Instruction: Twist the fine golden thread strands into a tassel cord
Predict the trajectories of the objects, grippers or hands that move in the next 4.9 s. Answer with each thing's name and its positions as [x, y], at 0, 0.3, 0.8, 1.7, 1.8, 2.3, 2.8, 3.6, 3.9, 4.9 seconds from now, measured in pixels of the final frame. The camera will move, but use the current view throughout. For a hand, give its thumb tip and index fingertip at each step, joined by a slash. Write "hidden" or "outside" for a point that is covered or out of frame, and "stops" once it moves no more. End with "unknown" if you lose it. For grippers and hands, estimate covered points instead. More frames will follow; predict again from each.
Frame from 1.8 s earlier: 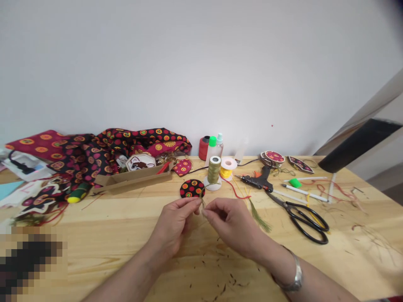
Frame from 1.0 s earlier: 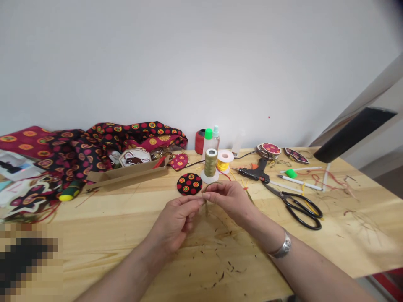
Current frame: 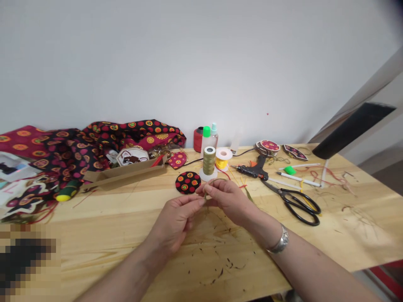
left hand: [205, 199]/[205, 202] [203, 196]/[201, 199] [204, 198]/[203, 200] [206, 198]/[207, 201] [206, 197]/[206, 201] [203, 196]/[201, 199] [201, 195]/[203, 197] [207, 202]/[209, 204] [206, 204]/[212, 204] [209, 204]/[209, 187]
right hand: [205, 186]/[204, 193] [199, 204]/[198, 201] [203, 195]/[201, 200] [204, 194]/[204, 197] [203, 193]/[203, 198] [201, 196]/[204, 198] [205, 192]/[208, 197] [206, 191]/[207, 195] [205, 190]/[209, 193] [205, 194]/[207, 197]

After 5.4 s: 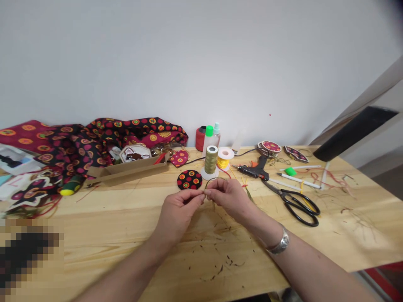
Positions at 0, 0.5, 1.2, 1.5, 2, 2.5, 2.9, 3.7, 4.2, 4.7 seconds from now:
golden thread strands: [207, 190] [206, 186] [205, 191] [205, 190] [204, 189] [201, 196] [203, 192] stops
left hand: [206, 196]/[208, 194] [205, 194]/[206, 196] [204, 196]/[206, 197] [203, 193]/[203, 197] [200, 190]/[200, 194] [197, 189]/[197, 196] [199, 190]/[198, 194] [203, 193]/[203, 196] [204, 194]/[206, 202] [202, 194]/[202, 201]
right hand: [206, 192]/[207, 196] [204, 190]/[209, 194] [205, 192]/[208, 194] [204, 192]/[205, 195] [208, 189]/[206, 195] [205, 212]/[202, 216] [208, 183]/[203, 186] [204, 191]/[202, 194] [205, 191]/[208, 196] [204, 196]/[202, 200]

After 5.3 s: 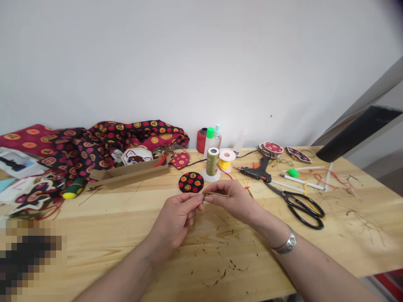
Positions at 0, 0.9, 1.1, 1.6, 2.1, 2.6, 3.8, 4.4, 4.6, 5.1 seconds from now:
left hand: [204, 196]/[203, 204] [207, 198]/[208, 205] [207, 197]/[207, 205] [206, 197]/[206, 195] [211, 204]/[212, 207] [208, 208]/[216, 207] [212, 206]/[209, 185] [207, 199]/[209, 199] [207, 198]/[207, 198] [206, 197]/[205, 200]
right hand: [205, 197]/[203, 196] [208, 193]/[212, 198] [208, 193]/[212, 201] [211, 189]/[214, 197] [211, 190]/[213, 197] [208, 188]/[214, 197] [208, 194]/[212, 201] [207, 193]/[209, 199] stops

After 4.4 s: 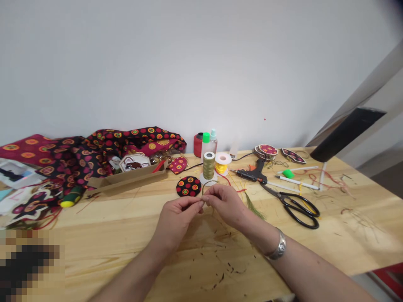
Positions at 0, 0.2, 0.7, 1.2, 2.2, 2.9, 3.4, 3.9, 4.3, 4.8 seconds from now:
left hand: [204, 203]/[206, 203] [204, 201]/[204, 202] [203, 201]/[202, 204] [202, 201]/[202, 203] [201, 204]/[201, 207] [203, 201]/[202, 204] [200, 200]/[199, 204] [197, 197]/[196, 199] [196, 195]/[195, 201] [195, 197]/[193, 203]
right hand: [204, 197]/[206, 203] [203, 197]/[206, 203] [201, 196]/[204, 201] [201, 195]/[205, 202] [201, 201]/[201, 204] [204, 200]/[201, 202] [204, 200]/[200, 202] [208, 196]/[204, 201] [201, 210]/[202, 218] [205, 203]/[207, 212]

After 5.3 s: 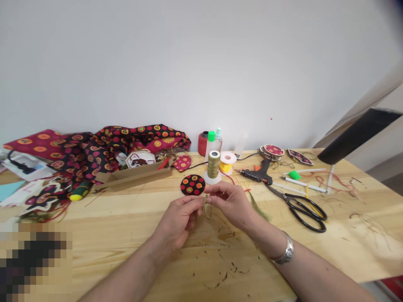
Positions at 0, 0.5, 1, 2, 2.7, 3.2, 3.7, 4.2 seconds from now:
golden thread strands: [207, 204] [211, 197] [210, 195] [208, 194] [209, 198] [208, 196] stops
right hand: [207, 197]/[205, 193] [210, 191]/[215, 199] [210, 187]/[207, 196] [210, 201]/[207, 208] [209, 195]/[212, 202] [208, 198]/[209, 204] [212, 195]/[207, 201] [205, 196]/[207, 201]

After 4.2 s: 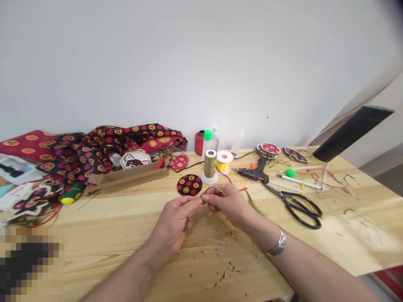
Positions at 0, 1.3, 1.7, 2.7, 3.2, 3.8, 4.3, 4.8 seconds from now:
left hand: [204, 199]/[202, 205] [202, 199]/[201, 205] [204, 198]/[204, 201] [197, 195]/[198, 196] [205, 203]/[206, 205] [206, 207]/[212, 206] [189, 192]/[191, 187] [209, 206]/[211, 192]
right hand: [202, 197]/[204, 202] [205, 195]/[207, 203] [208, 194]/[211, 202] [210, 192]/[210, 197] [209, 193]/[209, 200] [206, 192]/[211, 199] [207, 189]/[214, 196] [202, 198]/[206, 203]

